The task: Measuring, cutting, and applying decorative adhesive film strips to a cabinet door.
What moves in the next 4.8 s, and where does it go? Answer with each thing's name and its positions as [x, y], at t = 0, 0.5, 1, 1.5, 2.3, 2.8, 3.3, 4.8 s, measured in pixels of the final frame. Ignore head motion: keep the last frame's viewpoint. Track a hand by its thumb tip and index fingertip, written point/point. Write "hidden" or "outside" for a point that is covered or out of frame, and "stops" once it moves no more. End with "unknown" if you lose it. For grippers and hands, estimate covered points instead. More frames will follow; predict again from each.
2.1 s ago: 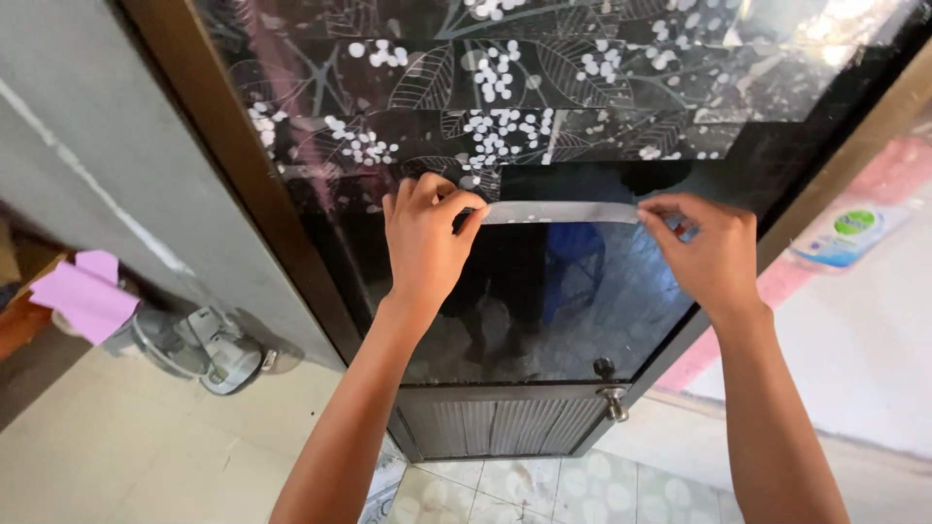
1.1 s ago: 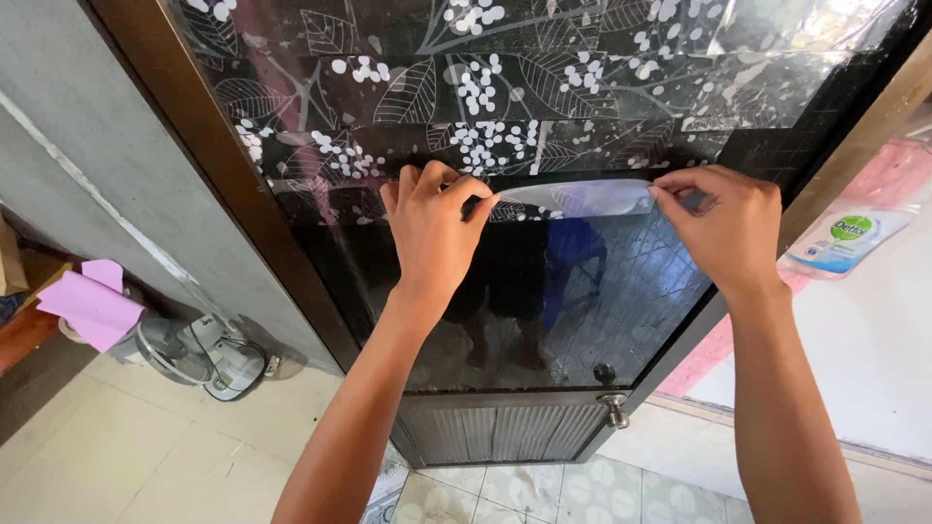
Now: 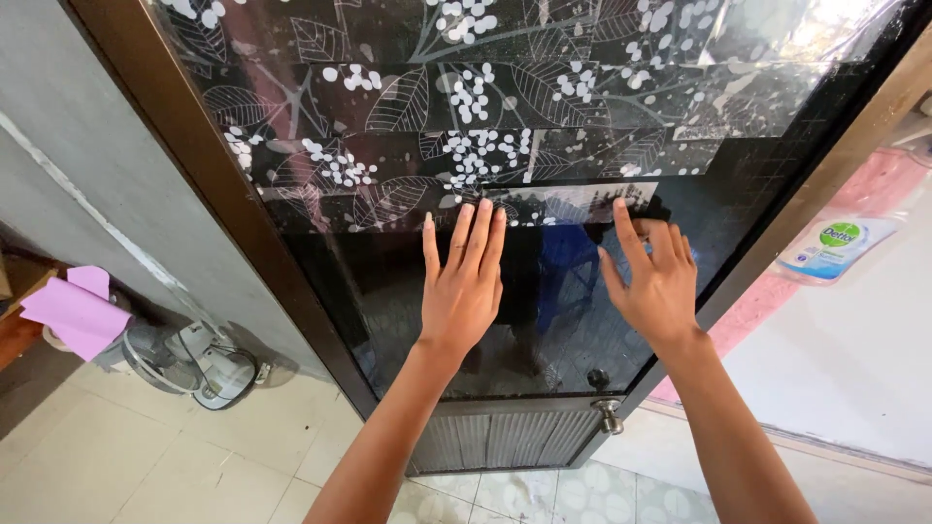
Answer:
right hand: [608, 245]/[613, 205] [609, 244]/[615, 200] [610, 246]/[617, 198] [622, 240]/[622, 196] [631, 236]/[638, 189] stops

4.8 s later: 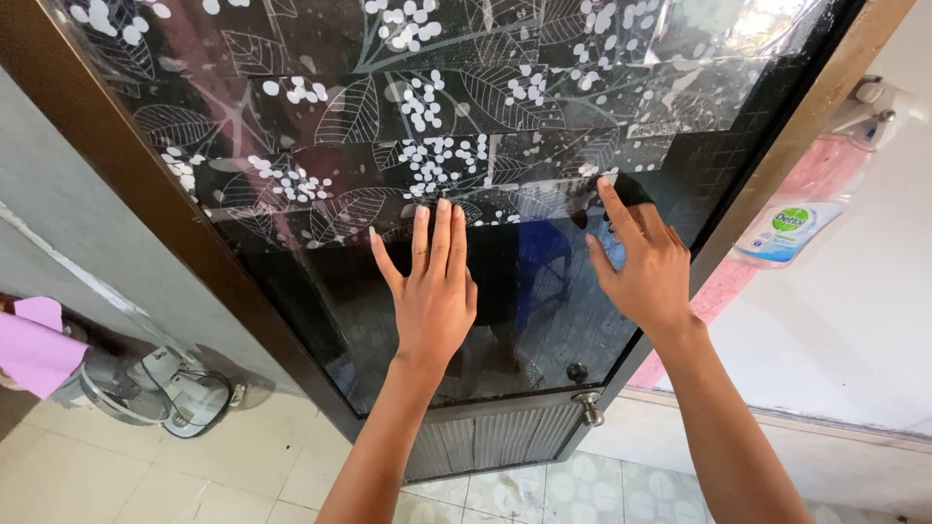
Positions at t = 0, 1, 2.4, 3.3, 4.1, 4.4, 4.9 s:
short floral film piece: hidden hidden hidden hidden outside [335, 507] [320, 351]
long floral film strip: hidden hidden outside hidden outside [448, 395] [423, 333]
left hand: [456, 265]/[461, 209] outside/[351, 504] outside unknown
right hand: [594, 235]/[600, 184] [507, 395]/[493, 393] outside outside outside [469, 391]/[463, 384] [478, 341]/[476, 336]

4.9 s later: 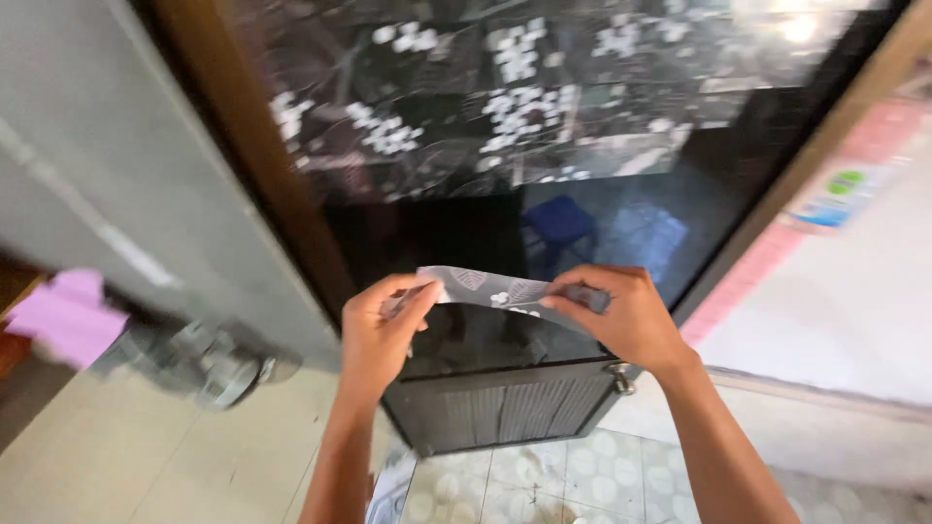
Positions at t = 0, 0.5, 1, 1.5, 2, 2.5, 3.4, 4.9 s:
short floral film piece: [399, 303] [521, 261] [657, 227] [767, 178] [751, 136] [753, 119] [755, 113] [755, 108]
long floral film strip: [492, 290] [674, 275] [779, 274] [865, 255] [809, 196] [816, 174] [816, 222] [812, 224]
left hand: [435, 293]/[430, 284] [566, 242]/[552, 223] [694, 204]/[685, 202] [813, 155]/[791, 147] [767, 122]/[761, 122] [756, 109]/[754, 114] [724, 169]/[777, 118] [726, 174]/[777, 113]
right hand: [552, 295]/[550, 289] [756, 258]/[742, 244] [808, 265]/[813, 260] [837, 261]/[835, 253] [821, 121]/[831, 115] [844, 96]/[855, 97] [833, 139]/[833, 110] [824, 146]/[840, 97]

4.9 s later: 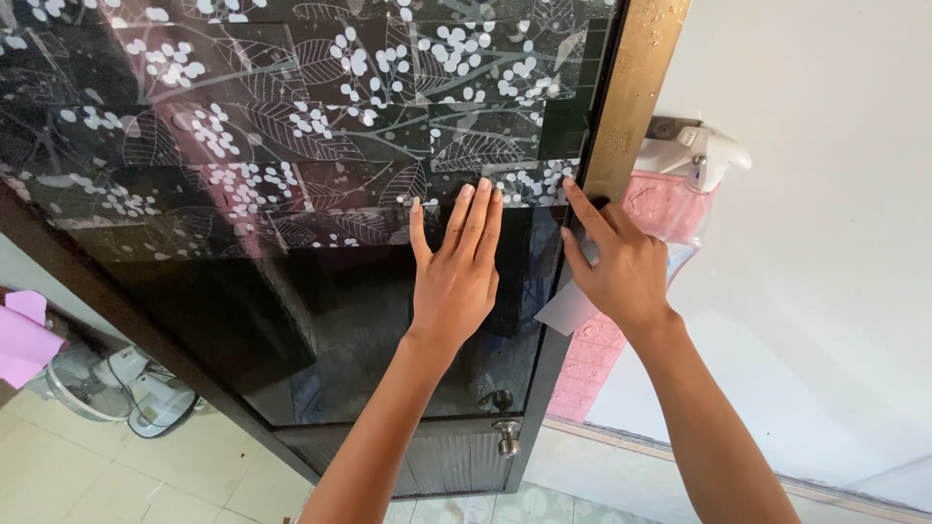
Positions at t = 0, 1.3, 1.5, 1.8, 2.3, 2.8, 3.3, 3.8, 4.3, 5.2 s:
long floral film strip: [571, 306] [491, 254] [482, 239] [477, 234] [360, 329] [161, 359] [128, 322] [117, 283] [128, 283] [141, 282]
left hand: [482, 250]/[500, 195] [445, 251]/[452, 247] [431, 234]/[436, 232] [424, 229]/[414, 227] [304, 339]/[307, 343] [116, 366]/[113, 340] [100, 319]/[99, 318] [95, 283]/[65, 294] [101, 294]/[85, 303] [147, 343]/[123, 287]
right hand: [572, 228]/[563, 183] [546, 253]/[542, 243] [543, 230]/[537, 224] [543, 224]/[546, 219] [453, 332]/[447, 335] [250, 400]/[253, 355] [211, 322]/[206, 317] [199, 274]/[198, 273] [224, 277]/[229, 276] [236, 313]/[201, 277]

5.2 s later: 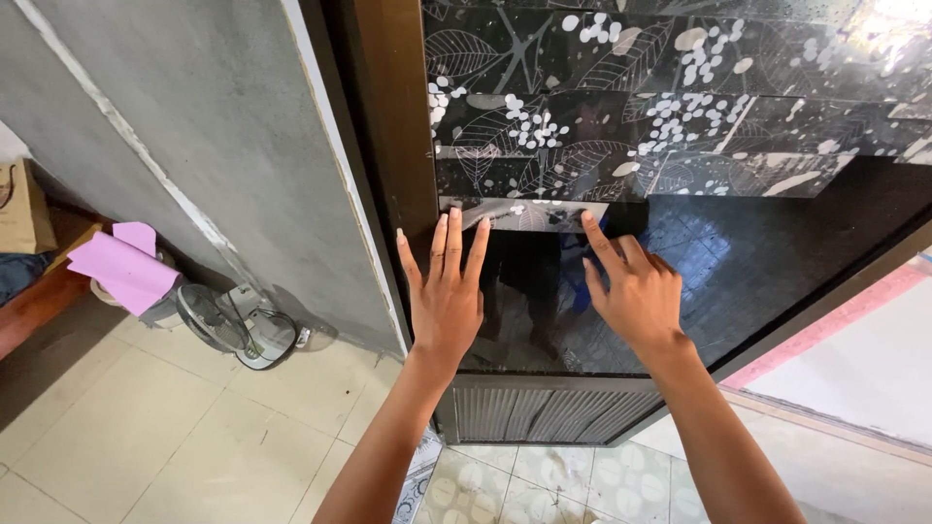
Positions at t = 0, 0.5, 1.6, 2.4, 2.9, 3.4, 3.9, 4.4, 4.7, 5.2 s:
Dettol spray bottle: outside outside outside outside outside outside outside [736, 374] [726, 384] [731, 375]
left hand: [468, 280]/[487, 220] [459, 285]/[485, 223] [458, 281]/[487, 222] [488, 284]/[512, 229] [496, 286]/[514, 230] [570, 292]/[590, 255] [531, 310]/[548, 276] [576, 239]/[581, 227] [594, 230]/[578, 223] [553, 243]/[549, 243]
right hand: [593, 255]/[580, 215] [596, 255]/[582, 214] [599, 254]/[591, 209] [539, 259]/[540, 222] [753, 264]/[741, 239] outside outside [790, 310]/[795, 311] [771, 323]/[776, 319] [777, 311]/[772, 316]

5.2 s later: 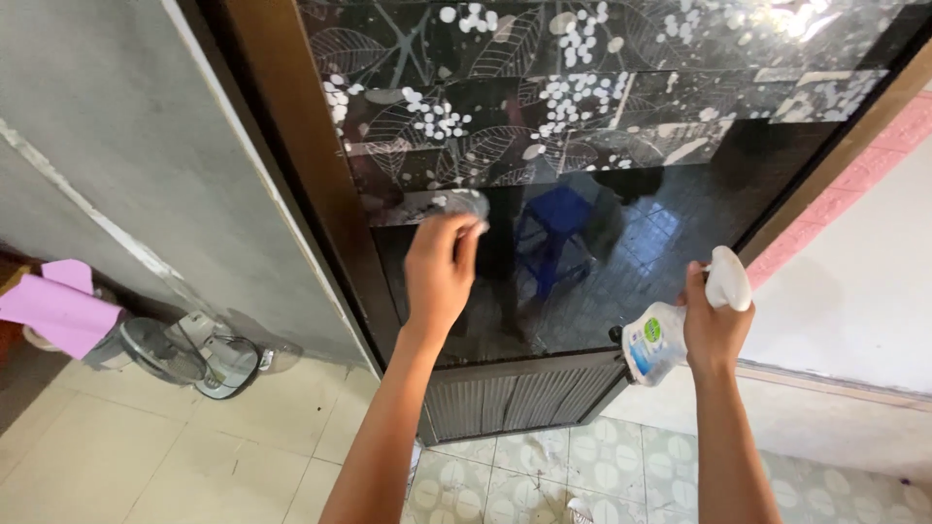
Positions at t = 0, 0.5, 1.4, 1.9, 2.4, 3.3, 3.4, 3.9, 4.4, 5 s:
long floral film strip: [437, 205] [397, 236] [451, 204] stops
Dettol spray bottle: [663, 332] [459, 328] [808, 289] [925, 172] [882, 185] [860, 188] stops
left hand: [478, 225]/[474, 225] [352, 278]/[346, 279] [507, 263]/[522, 220] [502, 250]/[528, 219] [495, 256]/[521, 218] [437, 259]/[462, 215] [437, 263]/[461, 215] [437, 265]/[465, 217] [441, 267]/[473, 219] [480, 339]/[480, 290]
right hand: [692, 266]/[689, 272] [427, 293]/[447, 290] outside/[918, 209] outside [874, 140]/[905, 112] [527, 247]/[513, 206] [530, 246]/[514, 207] [522, 250]/[515, 205] [625, 242]/[638, 205] [641, 240]/[668, 202]

